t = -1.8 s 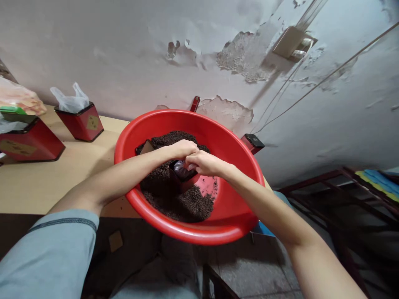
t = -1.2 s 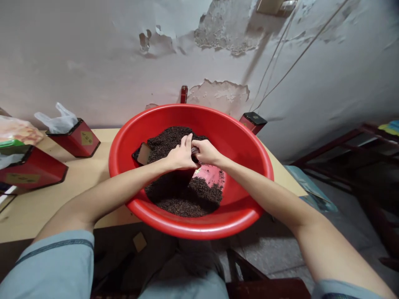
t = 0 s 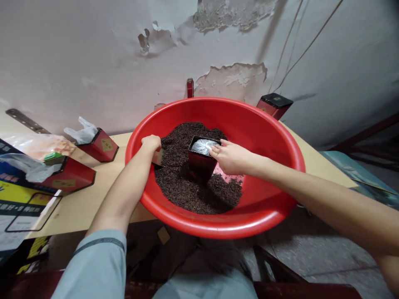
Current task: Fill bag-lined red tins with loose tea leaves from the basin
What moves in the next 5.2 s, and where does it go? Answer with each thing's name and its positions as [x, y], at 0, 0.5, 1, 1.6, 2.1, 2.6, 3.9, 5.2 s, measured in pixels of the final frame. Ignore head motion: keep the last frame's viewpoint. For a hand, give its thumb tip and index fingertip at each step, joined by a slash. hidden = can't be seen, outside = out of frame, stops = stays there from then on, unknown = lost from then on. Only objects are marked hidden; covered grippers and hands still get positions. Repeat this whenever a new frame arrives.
black tin lid: [157, 155] [158, 141] [182, 120] [208, 135] [202, 144] [199, 143] [203, 148] [208, 150]
left hand: [159, 151]/[160, 146] [158, 137]/[157, 134] [167, 125]/[173, 125] [196, 136]/[189, 136] [188, 143]/[196, 141] [187, 138]/[196, 131] [199, 137]/[197, 139] [203, 162]/[207, 140]
right hand: [217, 162]/[210, 157] [215, 149]/[209, 152] unknown

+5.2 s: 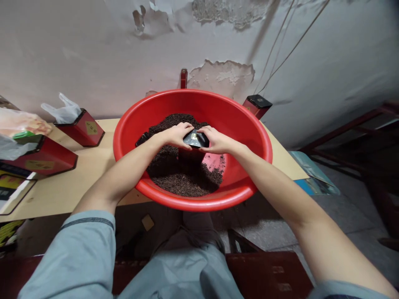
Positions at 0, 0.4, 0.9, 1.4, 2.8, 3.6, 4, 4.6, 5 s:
red tea tin: [193, 153] [192, 153] [203, 126] [295, 100] [266, 115] stops
black tin lid: [196, 139] [195, 140] [207, 119] [313, 86] [270, 108] stops
red tea tin: [83, 130] [83, 130] [83, 130] [83, 130] [83, 130] [85, 134] [87, 93] [197, 138] [199, 150]
white plastic liner bag: [64, 111] [64, 111] [64, 111] [64, 111] [64, 111] [71, 116] [87, 88] [194, 121] [199, 137]
left hand: [191, 150]/[196, 131] [191, 152]/[195, 129] [195, 131]/[204, 99] [292, 114]/[308, 105] unknown
right hand: [199, 150]/[196, 133] [196, 151]/[194, 132] [203, 135]/[202, 111] [308, 103]/[312, 96] [214, 96]/[213, 78] [116, 140]/[112, 135] [100, 120]/[71, 103] [198, 132]/[193, 131] [201, 124]/[203, 123]

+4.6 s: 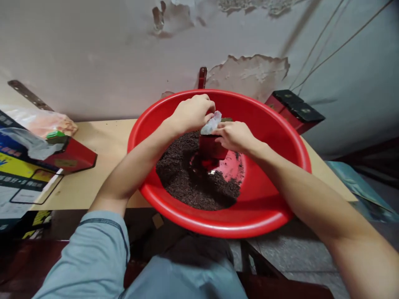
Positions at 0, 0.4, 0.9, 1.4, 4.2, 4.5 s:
red tea tin: [214, 144] [216, 157] [217, 154] stops
white plastic liner bag: [211, 125] [220, 142] [221, 138] [219, 137] [215, 145] [215, 145]
right hand: [216, 138]/[210, 135] [221, 130]/[222, 128] [235, 130]/[231, 129] [228, 130]/[232, 134] [229, 165]/[227, 161] [228, 137]/[225, 135]

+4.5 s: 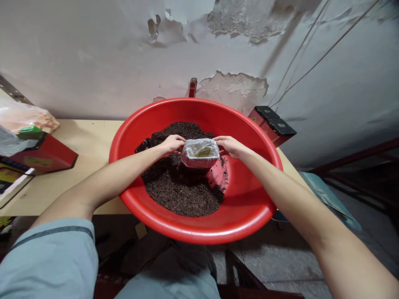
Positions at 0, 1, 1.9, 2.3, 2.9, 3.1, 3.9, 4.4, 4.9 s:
red tea tin: [200, 159] [199, 160] [171, 177] [166, 175] [169, 169] [180, 159] [163, 164] stops
white plastic liner bag: [201, 151] [199, 152] [169, 175] [167, 172] [171, 166] [183, 153] [163, 160] [167, 161] [167, 159]
left hand: [185, 146]/[187, 143] [180, 159]/[186, 158] [160, 170]/[169, 165] [160, 166]/[170, 161] [161, 164]/[170, 162] [168, 158]/[177, 156] [162, 151]/[165, 149] [160, 149]/[163, 145] [161, 147]/[164, 142]
right hand: [213, 145]/[211, 142] [205, 163]/[205, 158] [179, 204]/[177, 194] [167, 202]/[172, 195] [172, 175]/[175, 189] [192, 153]/[193, 170] [177, 151]/[176, 174] [189, 153]/[194, 135] [197, 154]/[192, 143]

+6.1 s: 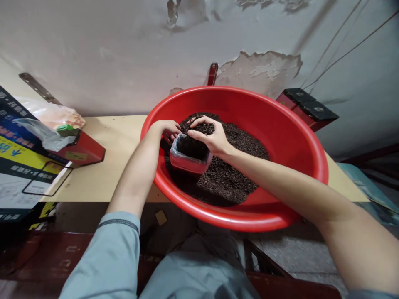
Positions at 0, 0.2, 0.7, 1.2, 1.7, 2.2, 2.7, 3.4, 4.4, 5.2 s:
right hand: [187, 133]/[192, 128] [185, 134]/[191, 132] [215, 141]/[222, 126] [214, 155]/[219, 140] [216, 142]/[217, 129] [189, 125]/[197, 110] [187, 130]/[188, 123] [217, 172]/[218, 144] [207, 130]/[212, 115] [204, 124]/[206, 115]

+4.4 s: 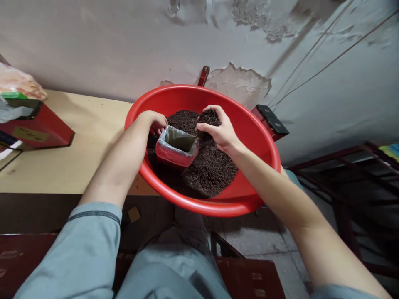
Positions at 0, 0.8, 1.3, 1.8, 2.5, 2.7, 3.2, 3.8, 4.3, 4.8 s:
right hand: [196, 125]/[201, 112] [191, 121]/[194, 113] [195, 143]/[193, 137] [190, 130]/[183, 108] [197, 155]/[190, 144] [200, 142]/[195, 133] [180, 129]/[175, 111] [188, 167]/[183, 140] [190, 151]/[184, 143] [185, 123]/[181, 108]

